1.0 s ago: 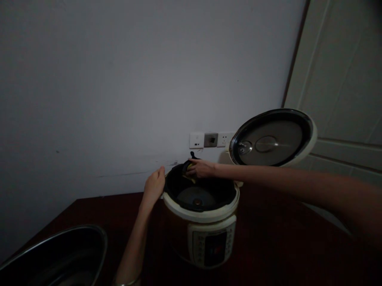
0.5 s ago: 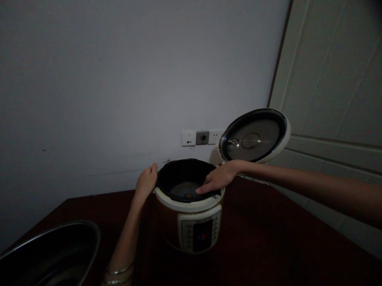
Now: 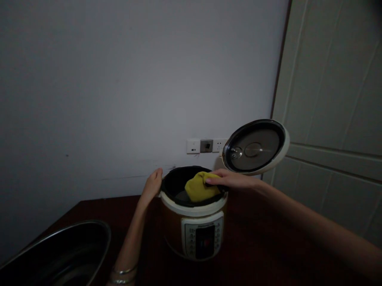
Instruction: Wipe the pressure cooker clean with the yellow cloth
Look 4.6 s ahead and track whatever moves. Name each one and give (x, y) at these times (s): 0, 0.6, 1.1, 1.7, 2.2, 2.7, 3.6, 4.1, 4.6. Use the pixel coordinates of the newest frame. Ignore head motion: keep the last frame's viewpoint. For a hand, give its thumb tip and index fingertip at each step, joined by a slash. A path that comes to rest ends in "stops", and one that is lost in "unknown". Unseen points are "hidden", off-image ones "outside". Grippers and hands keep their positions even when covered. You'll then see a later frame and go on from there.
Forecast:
yellow cloth with black trim: (201, 188) (212, 181) (194, 134) (201, 167) (176, 172) (172, 190) (160, 201) (191, 212) (209, 168)
left hand: (161, 169)/(165, 172) (212, 175)/(211, 171) (192, 128)/(189, 126) (196, 171)/(204, 168) (172, 176)/(178, 176) (168, 197)/(177, 192) unknown
right hand: (206, 183)/(201, 187) (219, 168)/(207, 173) (229, 199)/(222, 182) (218, 208)/(209, 192) (233, 199)/(223, 184) (235, 199)/(224, 188) (164, 225)/(154, 204) (209, 217)/(189, 212) (216, 168)/(213, 168)

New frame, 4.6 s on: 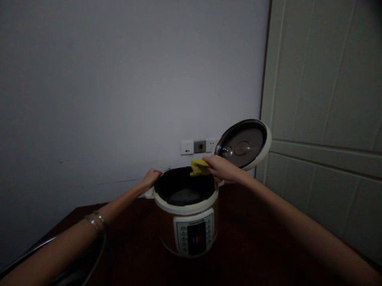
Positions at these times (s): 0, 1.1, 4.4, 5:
yellow cloth with black trim: (199, 168) (197, 171) (153, 174) (148, 191)
right hand: (206, 168)/(203, 168) (204, 173)/(198, 172) (157, 177)/(158, 178) (154, 198)/(153, 199)

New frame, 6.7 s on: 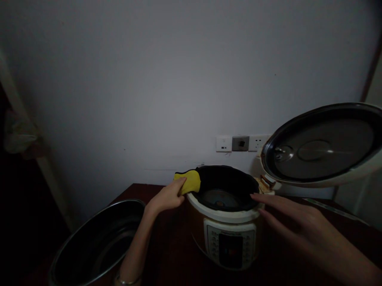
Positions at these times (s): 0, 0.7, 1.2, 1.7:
yellow cloth with black trim: (189, 181) (191, 181) (189, 181) (181, 159)
left hand: (182, 195)/(189, 179) (200, 183)/(192, 172) (196, 186)/(194, 180) (181, 165)/(177, 172)

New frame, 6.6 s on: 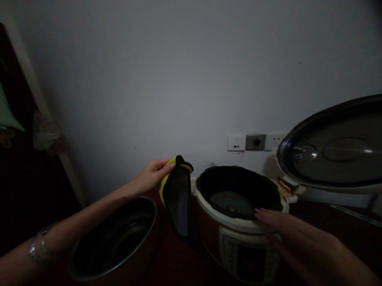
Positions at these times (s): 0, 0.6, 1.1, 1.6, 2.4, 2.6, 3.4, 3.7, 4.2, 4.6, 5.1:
yellow cloth with black trim: (177, 191) (205, 206) (266, 266) outside (255, 165) (254, 168) (268, 210) (293, 256) (312, 252) (315, 228) (277, 174)
left hand: (179, 165)/(183, 169) (206, 177)/(215, 183) outside/(266, 258) unknown
right hand: (269, 240)/(248, 219) (231, 212)/(226, 207) (265, 251)/(241, 224) outside/(268, 261) (270, 175)/(262, 166) (266, 178)/(260, 172) (300, 221)/(269, 198) (315, 251)/(282, 232) (365, 259)/(309, 227) (319, 248)/(319, 190) (278, 167)/(274, 160)

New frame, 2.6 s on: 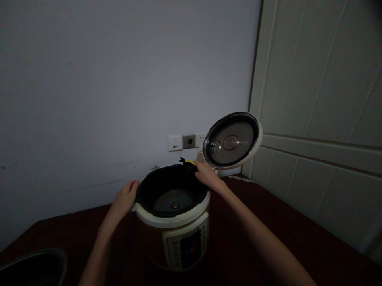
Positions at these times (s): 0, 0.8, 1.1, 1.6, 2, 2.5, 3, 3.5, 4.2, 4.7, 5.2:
yellow cloth with black trim: (190, 165) (201, 198) (216, 231) (225, 219) (224, 201) (204, 167) (195, 164) (196, 165) (208, 170) (197, 165) (201, 167)
left hand: (139, 181)/(142, 183) (149, 181)/(150, 169) (209, 227)/(211, 188) (214, 237)/(218, 210) (218, 214)/(214, 196) (156, 180)/(154, 173) (143, 178)/(142, 179) (145, 181)/(146, 188) (143, 182)/(146, 188) stops
right hand: (198, 172)/(194, 168) (218, 198)/(200, 188) (226, 218)/(208, 215) (243, 209)/(221, 202) (227, 214)/(224, 173) (204, 161)/(201, 157) (202, 164)/(197, 163) (202, 171)/(195, 168) (212, 183)/(202, 177) (205, 169)/(195, 168) (206, 176)/(200, 174)

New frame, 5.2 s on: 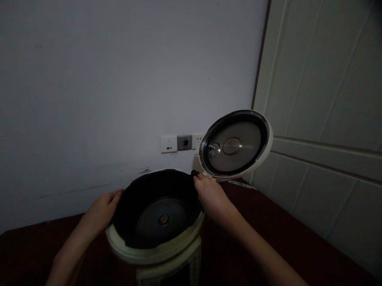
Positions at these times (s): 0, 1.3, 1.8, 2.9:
yellow cloth with black trim: (195, 174) (198, 176) (202, 184) (193, 150)
left hand: (123, 192)/(129, 195) (184, 186)/(184, 181) (195, 185)/(200, 181) (189, 154)/(191, 147)
right hand: (201, 186)/(194, 182) (207, 171)/(205, 152) (209, 187)/(206, 155) (249, 211)/(234, 205)

